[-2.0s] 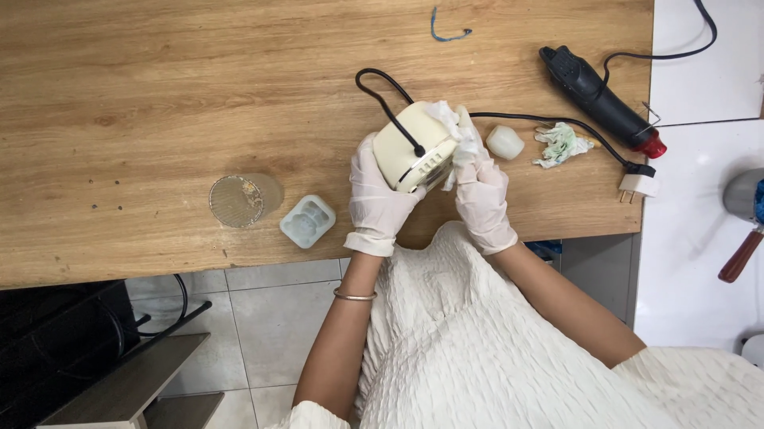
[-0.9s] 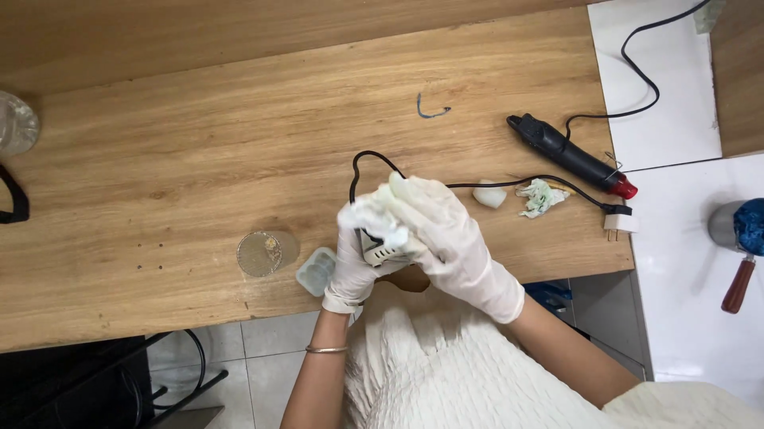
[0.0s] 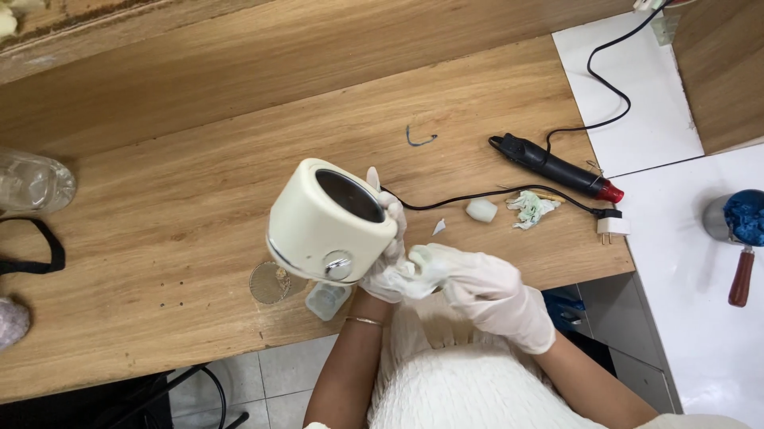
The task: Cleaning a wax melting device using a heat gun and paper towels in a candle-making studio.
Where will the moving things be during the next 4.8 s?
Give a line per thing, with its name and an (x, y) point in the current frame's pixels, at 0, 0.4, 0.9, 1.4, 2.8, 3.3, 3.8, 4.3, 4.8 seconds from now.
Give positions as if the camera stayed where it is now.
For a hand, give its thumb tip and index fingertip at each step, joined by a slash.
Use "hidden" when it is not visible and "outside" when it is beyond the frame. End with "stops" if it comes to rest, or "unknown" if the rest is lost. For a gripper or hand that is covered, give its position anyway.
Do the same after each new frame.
cream electric wax melter: (328, 222) (323, 216) (329, 227) (313, 180) (297, 184) (282, 145) (345, 169) (432, 172) (380, 204)
torn white paper towel: (403, 279) (437, 216) (443, 226) (450, 190) (441, 277) stops
left hand: (350, 209)/(373, 174) (358, 204)/(390, 178) (356, 226)/(382, 191) (282, 212)/(323, 182) (235, 210)/(278, 175) (259, 174)/(274, 151) (324, 224)/(312, 163) (398, 185)/(394, 150) (298, 222)/(356, 163)
right hand: (457, 267)/(443, 250) (442, 238)/(449, 205) (442, 209)/(435, 189) (465, 175)/(467, 157) (432, 215)/(438, 183) (559, 131)/(545, 108) (605, 96)/(590, 100) (500, 198)/(458, 182) (506, 228)/(500, 202)

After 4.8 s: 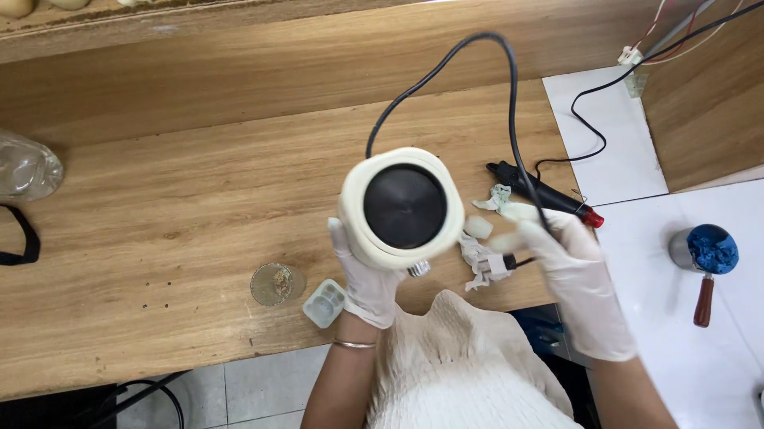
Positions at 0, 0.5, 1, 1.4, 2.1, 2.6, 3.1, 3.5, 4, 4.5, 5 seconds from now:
cream electric wax melter: (401, 209) (328, 151) (403, 187) (458, 233) (393, 198) (381, 199) (450, 219) (515, 254) (750, 327) outside outside
left hand: (330, 218)/(378, 174) (277, 165)/(307, 133) (388, 178)/(353, 162) (436, 214)/(435, 171) (322, 184)/(371, 153) (332, 186)/(375, 167) (496, 223)/(440, 174) (610, 289)/(586, 204) outside outside (704, 236)/(704, 227)
right hand: (512, 233)/(504, 214) (584, 310)/(564, 266) (561, 238)/(563, 214) (483, 120)/(485, 96) (495, 205)/(480, 223) (485, 232)/(486, 230) (529, 242)/(512, 211) (627, 272)/(593, 243) outside outside outside

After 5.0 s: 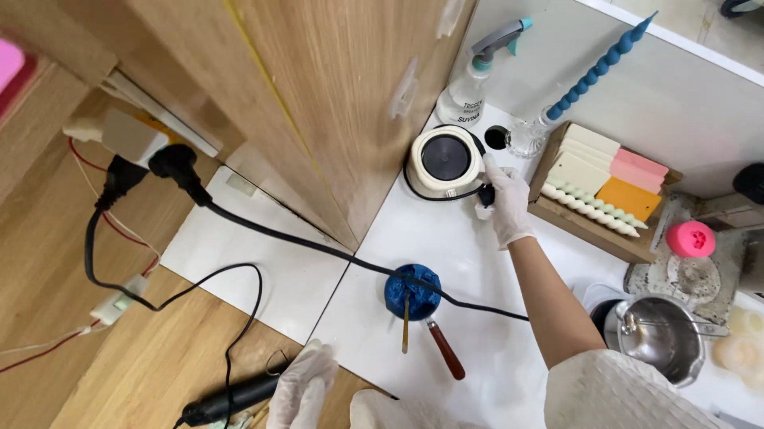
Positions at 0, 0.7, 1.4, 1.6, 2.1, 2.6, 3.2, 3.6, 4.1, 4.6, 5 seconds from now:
cream electric wax melter: (445, 163) (429, 146) (429, 146) (429, 146) (429, 146) (429, 146) (429, 146) (429, 146) hidden hidden hidden
metal pot of blue wax with wooden handle: (413, 292) (413, 292) (400, 294) (453, 292) (451, 136) hidden hidden hidden hidden hidden hidden
left hand: (312, 382)/(315, 353) (306, 428)/(302, 403) outside outside outside outside outside outside outside outside outside
right hand: (482, 162)/(485, 174) (485, 163)/(486, 160) (428, 344)/(426, 339) (498, 354)/(501, 340) (462, 173)/(463, 174) unknown

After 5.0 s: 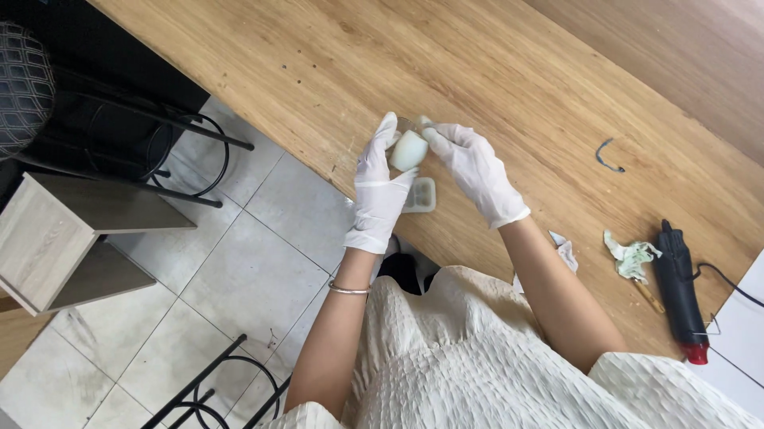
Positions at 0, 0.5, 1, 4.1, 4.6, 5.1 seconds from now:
small rounded silicone mold: (408, 150) (391, 130) (385, 120) hidden hidden hidden
square silicone mold: (419, 194) (419, 194) (419, 194) hidden (455, 235) (483, 203)
left hand: (420, 170)/(393, 117) (403, 137)/(393, 120) (408, 126)/(401, 105) unknown
right hand: (428, 135)/(427, 122) (406, 119)/(406, 114) (402, 135)/(406, 85) unknown

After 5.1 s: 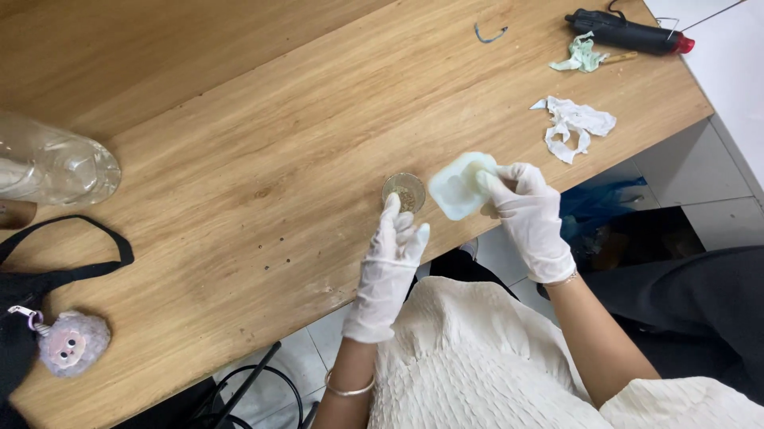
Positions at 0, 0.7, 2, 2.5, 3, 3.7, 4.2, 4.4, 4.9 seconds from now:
square silicone mold: (462, 186) (415, 203) hidden hidden hidden hidden hidden hidden hidden
clear glass cup: (403, 193) (403, 193) (403, 193) (403, 193) (403, 193) (428, 171) (456, 159) (464, 154) (440, 146)
left hand: (429, 232)/(400, 197) (406, 229)/(396, 210) unknown
right hand: (480, 176)/(487, 177) (522, 139)/(512, 119) (564, 42)/outside unknown

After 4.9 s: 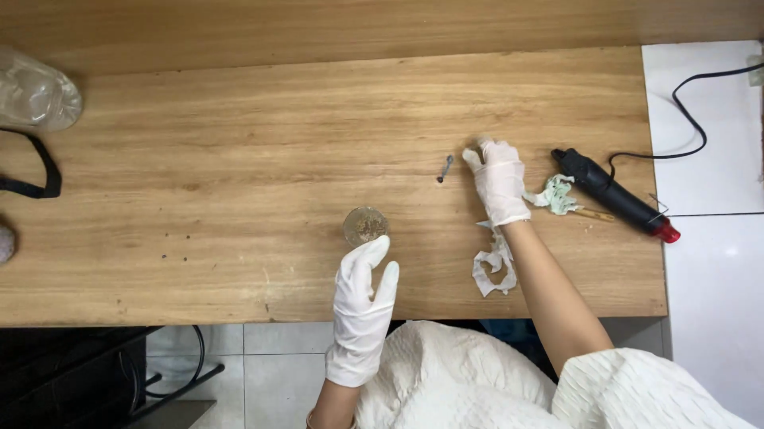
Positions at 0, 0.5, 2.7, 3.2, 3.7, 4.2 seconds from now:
black heat gun with red nozzle: (614, 195) (614, 195) (614, 195) (597, 168) (593, 168) (640, 167)
crumpled green-stained tissue: (554, 194) (554, 194) (554, 194) (554, 194) (554, 194) (552, 177)
left hand: (392, 269)/(380, 244) (370, 293)/(368, 276) unknown
right hand: (468, 156)/(475, 152) (475, 188)/(480, 179) unknown

